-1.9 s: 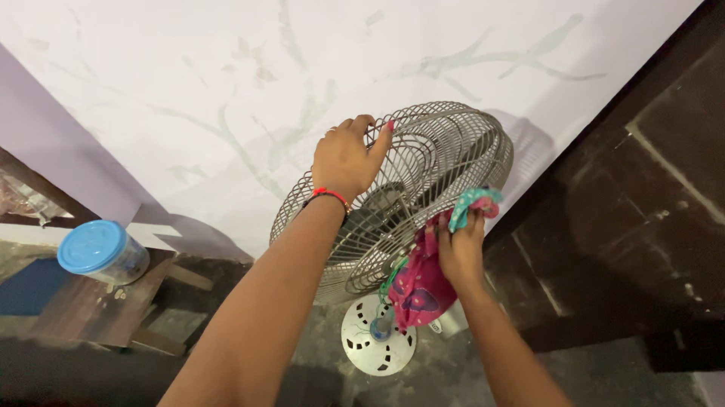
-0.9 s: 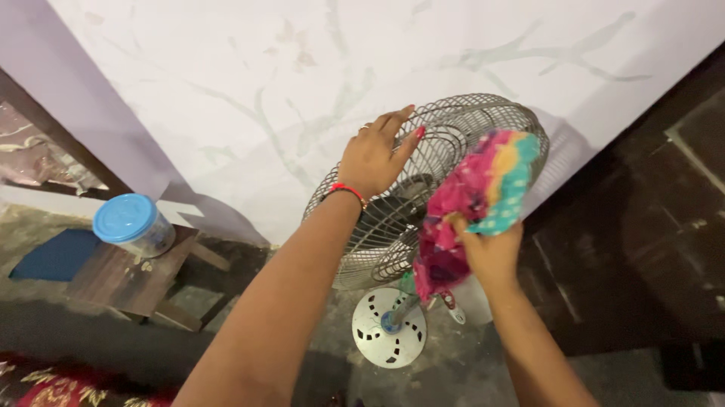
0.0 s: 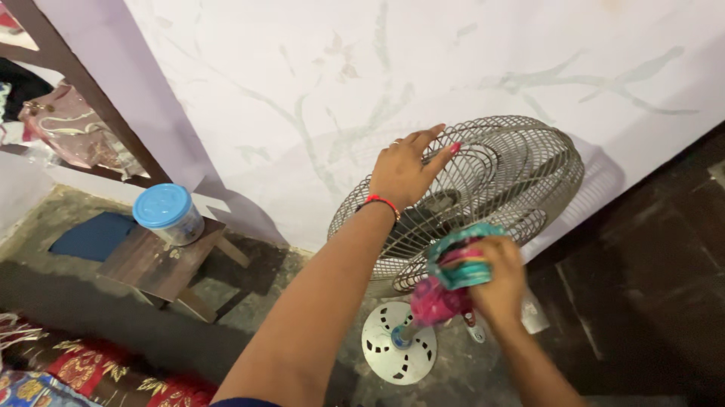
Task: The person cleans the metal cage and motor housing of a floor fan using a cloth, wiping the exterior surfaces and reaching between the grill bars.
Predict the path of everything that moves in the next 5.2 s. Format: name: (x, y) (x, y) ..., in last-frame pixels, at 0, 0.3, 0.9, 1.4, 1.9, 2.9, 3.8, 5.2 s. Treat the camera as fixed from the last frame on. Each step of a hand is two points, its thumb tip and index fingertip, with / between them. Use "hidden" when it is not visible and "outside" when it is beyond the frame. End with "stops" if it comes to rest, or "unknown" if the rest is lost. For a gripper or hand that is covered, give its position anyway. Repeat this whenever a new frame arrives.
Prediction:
pink and teal patterned cloth: (451, 275) (520, 182) (495, 199) (525, 212) (482, 250) (474, 196) (453, 300) (404, 245)
metal pedestal fan: (447, 211) (446, 214) (451, 211) (451, 208) (451, 210) (443, 221) stops
left hand: (455, 149)/(440, 125) (452, 149)/(432, 129) (440, 151)/(430, 135) (439, 152)/(429, 139) (436, 152)/(427, 137) (438, 154)/(430, 137) (406, 185)/(406, 159) (446, 181)/(441, 160)
right hand: (460, 270)/(467, 248) (537, 154)/(557, 133) (507, 178)/(500, 151) (559, 146)/(573, 143) (517, 212)/(568, 201) (467, 218)/(495, 178) (462, 302)/(472, 284) (497, 143)/(492, 131)

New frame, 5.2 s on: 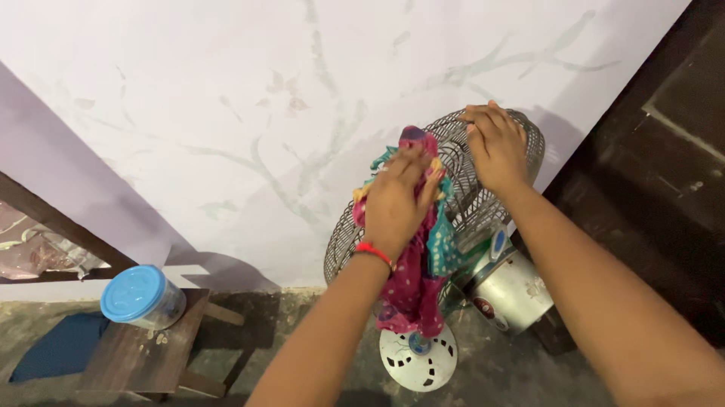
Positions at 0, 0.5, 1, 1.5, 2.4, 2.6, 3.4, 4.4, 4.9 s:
pink and teal patterned cloth: (415, 251) (420, 236) (421, 239) (424, 238) (428, 240) (421, 244) (420, 248) (501, 226) (479, 224)
metal pedestal fan: (439, 215) (445, 213) (447, 210) (450, 207) (453, 205) (453, 205) (447, 209) (436, 217) (429, 202)
left hand: (437, 179)/(426, 160) (420, 128)/(421, 126) (467, 179)/(456, 170) (457, 159)/(454, 151) (455, 169)/(459, 155) (465, 195)/(467, 188) (461, 195)/(465, 184) (433, 130)/(426, 115) (443, 121)/(428, 111)
right hand: (471, 130)/(463, 120) (474, 130)/(465, 120) (477, 129)/(467, 116) (478, 127)/(469, 113) (481, 124)/(470, 111) (480, 126)/(470, 114) (482, 131)/(472, 115) (571, 126)/(572, 117) (477, 139)/(478, 116)

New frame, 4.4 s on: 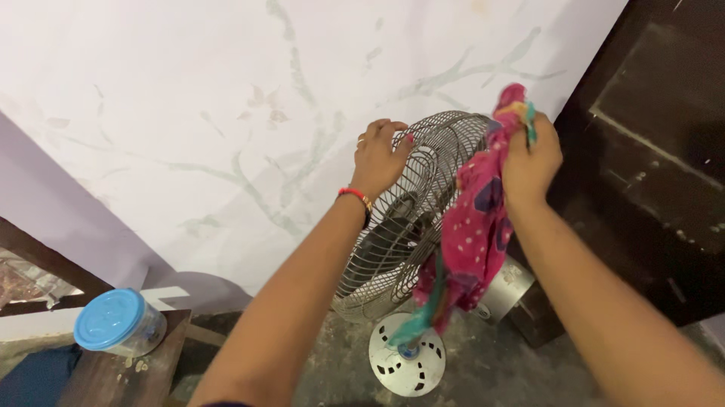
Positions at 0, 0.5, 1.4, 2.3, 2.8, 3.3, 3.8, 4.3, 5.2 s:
pink and teal patterned cloth: (476, 220) (456, 219) (460, 224) (431, 275) (478, 289) (465, 295) (469, 289) (473, 293) (472, 295)
metal pedestal fan: (417, 217) (409, 205) (410, 204) (421, 212) (418, 215) (424, 220) (433, 216) stops
left hand: (408, 138)/(401, 125) (416, 130)/(402, 122) (420, 135)/(401, 128) (426, 134)/(408, 130) (427, 134)/(407, 129) (425, 141)/(405, 128) (420, 138)/(398, 135) stops
right hand: (525, 127)/(525, 119) (447, 143)/(446, 124) (475, 156)/(475, 138) (436, 258)/(444, 246) (518, 239)/(523, 224) (485, 252)/(487, 236) (490, 253)/(485, 229) (490, 254)/(472, 230) (488, 275)/(504, 250)

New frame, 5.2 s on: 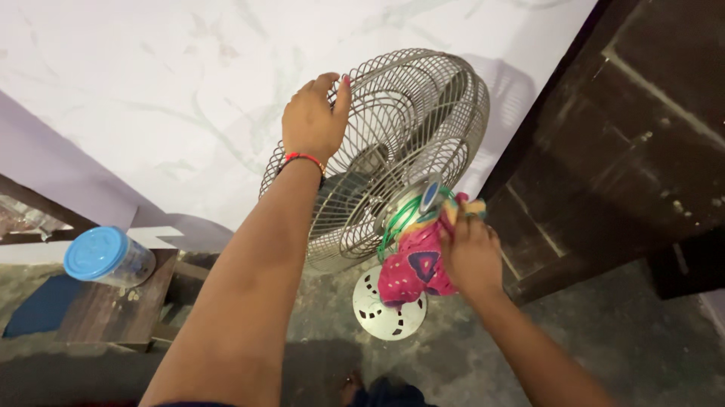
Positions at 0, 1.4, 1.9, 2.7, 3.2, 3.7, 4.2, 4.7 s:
pink and teal patterned cloth: (421, 258) (429, 255) (429, 268) (430, 243) (423, 245) (382, 216) (360, 171) (354, 176)
metal pedestal fan: (377, 172) (382, 169) (378, 170) (368, 178) (369, 178) (365, 171) (363, 160) (357, 154)
left hand: (347, 80)/(335, 78) (345, 77)/(336, 77) (342, 79)/(334, 77) (339, 84)/(330, 82) (341, 86)/(332, 84) (333, 126)/(315, 94) (308, 134)/(297, 109) (309, 140)/(297, 104)
right hand: (440, 237)/(459, 210) (445, 235)/(453, 206) (436, 303)/(420, 286) (406, 280)/(424, 226) (433, 272)/(426, 244) (390, 240)/(381, 212) (352, 210)/(341, 176) (364, 203)/(350, 170)

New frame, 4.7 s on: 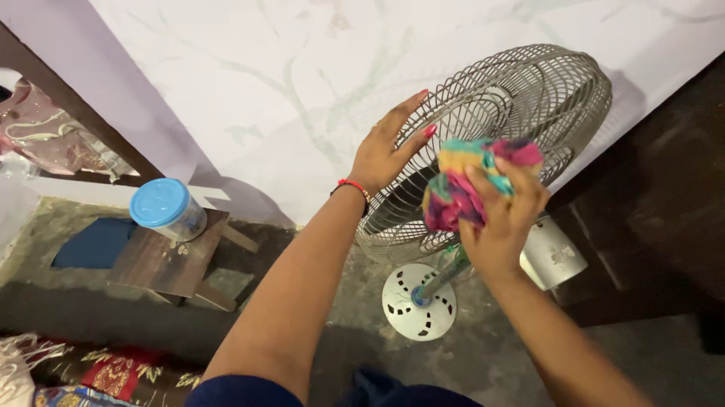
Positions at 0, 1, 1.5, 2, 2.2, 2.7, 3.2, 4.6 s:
pink and teal patterned cloth: (470, 181) (425, 206) (443, 203) (458, 174) (519, 129) (512, 109) (571, 111) (616, 105)
metal pedestal fan: (476, 158) (474, 166) (481, 166) (482, 164) (477, 169) (478, 171) (482, 174) (521, 156)
left hand: (430, 134)/(422, 94) (421, 151)/(417, 108) (420, 151)/(416, 111) (419, 152)/(416, 116) (420, 151)/(415, 115) (461, 109)/(447, 77) (525, 75)/(482, 70) (503, 57)/(476, 70)
right hand: (470, 210)/(471, 174) (411, 240)/(400, 211) (454, 222)/(451, 192) (475, 186)/(459, 147) (552, 120)/(554, 92) (510, 139)/(499, 106) (601, 111)/(608, 81) (609, 131)/(633, 86)

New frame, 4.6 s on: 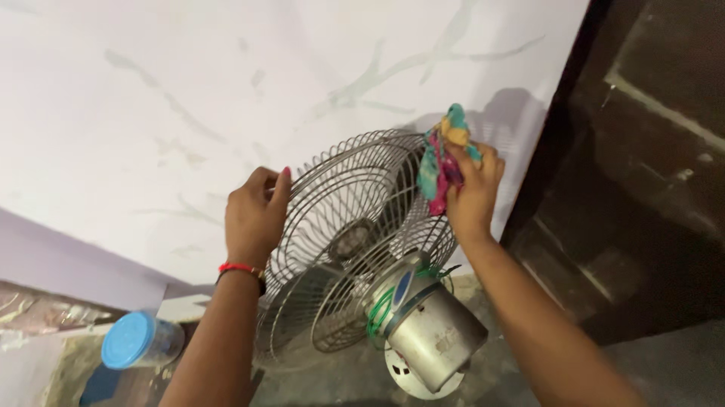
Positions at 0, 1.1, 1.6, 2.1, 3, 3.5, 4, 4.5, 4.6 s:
pink and teal patterned cloth: (444, 161) (462, 212) (471, 218) (459, 264) (404, 164) (438, 172) (445, 186) (481, 231) (472, 209)
metal pedestal fan: (357, 249) (364, 262) (365, 261) (364, 267) (365, 272) (357, 274) (350, 276) (343, 282) (339, 284)
left hand: (287, 175)/(282, 186) (280, 179)/(275, 192) (280, 179)/(275, 191) (278, 183)/(273, 190) (280, 186)/(275, 196) (278, 192)/(276, 201) (278, 191)/(277, 203) (274, 196)/(274, 205) (274, 197)/(274, 206)
right hand: (455, 183)/(445, 143) (469, 206)/(488, 182) (456, 241)/(479, 213) (455, 257)/(475, 248) (425, 210)/(401, 162) (442, 221)/(452, 177) (443, 235)/(457, 193) (494, 234)/(518, 202) (487, 203)/(518, 160)

